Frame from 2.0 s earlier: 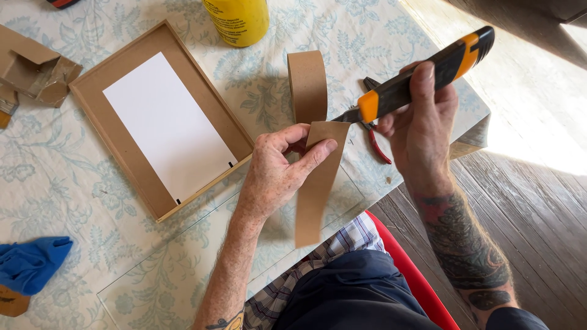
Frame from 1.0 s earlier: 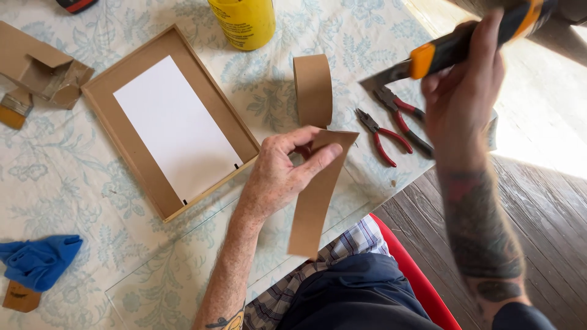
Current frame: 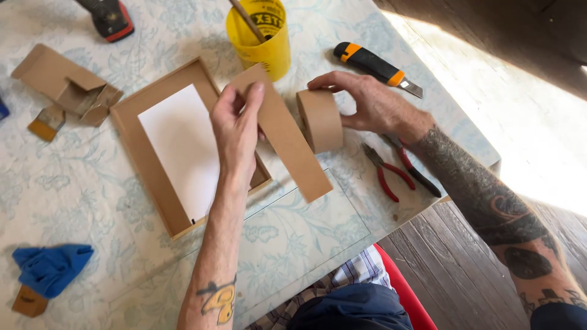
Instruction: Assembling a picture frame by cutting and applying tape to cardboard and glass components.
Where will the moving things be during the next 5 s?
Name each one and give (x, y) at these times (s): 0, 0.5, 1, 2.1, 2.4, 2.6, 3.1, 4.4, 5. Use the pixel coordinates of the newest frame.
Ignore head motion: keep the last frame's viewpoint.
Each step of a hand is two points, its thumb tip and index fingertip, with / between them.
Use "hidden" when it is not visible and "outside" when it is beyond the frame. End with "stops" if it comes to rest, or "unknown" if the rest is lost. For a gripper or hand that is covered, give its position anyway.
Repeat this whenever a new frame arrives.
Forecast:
strip of brown paper tape: (283, 134) (257, 255) stops
roll of brown paper tape: (320, 120) (318, 111) stops
foam brush with wooden handle: (249, 21) (248, 21) (248, 22) (320, 66) (341, 79) (259, 223) (189, 298) (196, 298) (205, 292)
left hand: (256, 91)/(253, 100) (220, 272)/(201, 263) (260, 125)/(180, 70) (290, 70)/(231, 23) (274, 105)/(234, 75) (198, 250)/(190, 242) (208, 292)/(206, 281) (193, 294)/(194, 285) (192, 296)/(194, 285)
right hand: (328, 118)/(310, 85) (324, 104)/(318, 81) (244, 34)/(260, 19) unknown

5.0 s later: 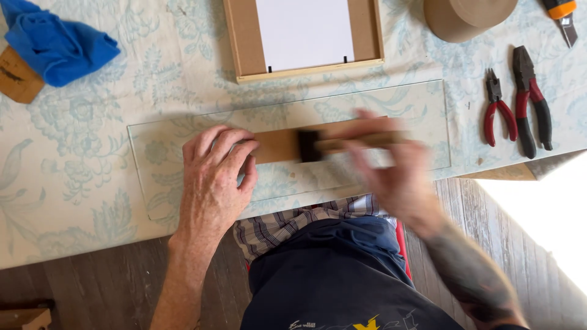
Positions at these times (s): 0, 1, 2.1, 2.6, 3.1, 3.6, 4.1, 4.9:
strip of brown paper tape: (321, 141) (321, 141) (321, 141) (321, 141) (329, 144) (328, 139) (334, 139) (304, 63)
foam brush with wooden handle: (349, 142) (304, 147) (209, 145) hidden hidden hidden hidden hidden
left hand: (246, 159)/(256, 148) (399, 178)/(360, 143) (391, 173)/(363, 168) (358, 165)/(362, 131) (353, 147)/(360, 127) (353, 155)/(329, 118) (289, 157)/(274, 120) (235, 67)/(231, 23)
right hand: (341, 150)/(344, 133) (300, 141)/(311, 140) (212, 159)/(232, 148) unknown

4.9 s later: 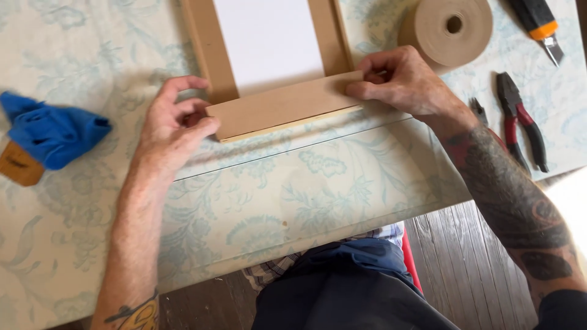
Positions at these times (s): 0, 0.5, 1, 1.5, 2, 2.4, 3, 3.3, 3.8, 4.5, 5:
strip of brown paper tape: (286, 105) (281, 108) (282, 107) (281, 108) (282, 108) (283, 107) (273, 107) (270, 112) (285, 106) stops
right hand: (348, 88)/(365, 92) (344, 95)/(362, 97) (345, 96)/(367, 96) (345, 100)/(365, 97) (348, 105)/(365, 97) (348, 106)/(368, 97) (364, 89)/(369, 64) (374, 98)/(384, 83) (357, 107)/(373, 85) (363, 101)/(380, 79) (363, 104)/(379, 82)

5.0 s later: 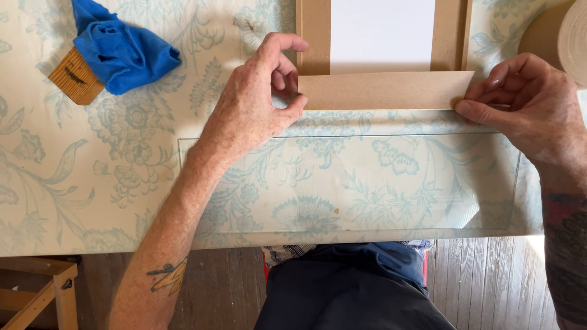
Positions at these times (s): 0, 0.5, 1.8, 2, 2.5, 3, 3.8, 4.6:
left hand: (301, 103)/(304, 52) (302, 115)/(297, 106) (300, 100)/(315, 111) (310, 102)/(317, 110) (313, 104)/(315, 118) (316, 100)/(326, 110) (343, 102)/(351, 110) (318, 132)/(311, 111)
right hand: (462, 108)/(493, 88) (463, 111)/(494, 90) (361, 123)/(368, 125) (359, 119)/(365, 125) (357, 119)/(364, 126) (375, 117)/(374, 114) (409, 120)/(409, 122) (448, 148)/(469, 113)

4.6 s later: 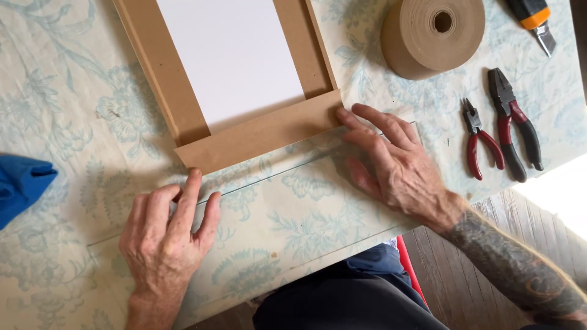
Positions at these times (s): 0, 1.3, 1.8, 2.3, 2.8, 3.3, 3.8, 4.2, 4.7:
rectangular glass pane: (266, 231) (266, 231) (266, 231) (266, 231) (266, 231) (266, 231) (266, 231) (266, 231) (237, 244)
left hand: (215, 188)/(199, 172) (140, 75)/(125, 52) (142, 75)/(131, 59) (111, 81)/(102, 62) (137, 82)/(124, 63) (134, 113)/(110, 88) (206, 208)/(185, 172) (147, 252)/(115, 229) outside
right hand: (349, 157)/(347, 124) (325, 2)/(331, 14) (318, 6)/(324, 13) (322, 5)/outside (321, 13)/(316, 2) (340, 38)/(330, 18) (250, 211)/(223, 167) (443, 178)/(473, 126) (400, 234)/(416, 182)

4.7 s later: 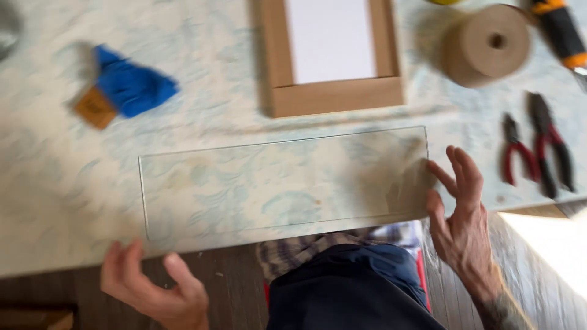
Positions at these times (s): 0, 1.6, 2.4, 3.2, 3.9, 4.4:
black and orange utility knife: (561, 32) (561, 32) (475, 78) (456, 142) (480, 170) (375, 220)
rectangular glass pane: (286, 183) (118, 200) stops
wooden picture frame with backing and white sheet: (330, 44) (330, 44) (330, 44) (339, 68) (334, 88) (334, 88)
left hand: (171, 259)/(142, 244) (413, 262)/(421, 228) (287, 128)/(269, 112) (293, 178)/(279, 158) (305, 178)/(299, 163) (302, 166)/(298, 143)
right hand: (431, 193)/(452, 151) (535, 69)/(527, 58) (465, 108)/(450, 106) (447, 147)/(424, 159) (454, 177)/(475, 150) (344, 212)/(368, 196)

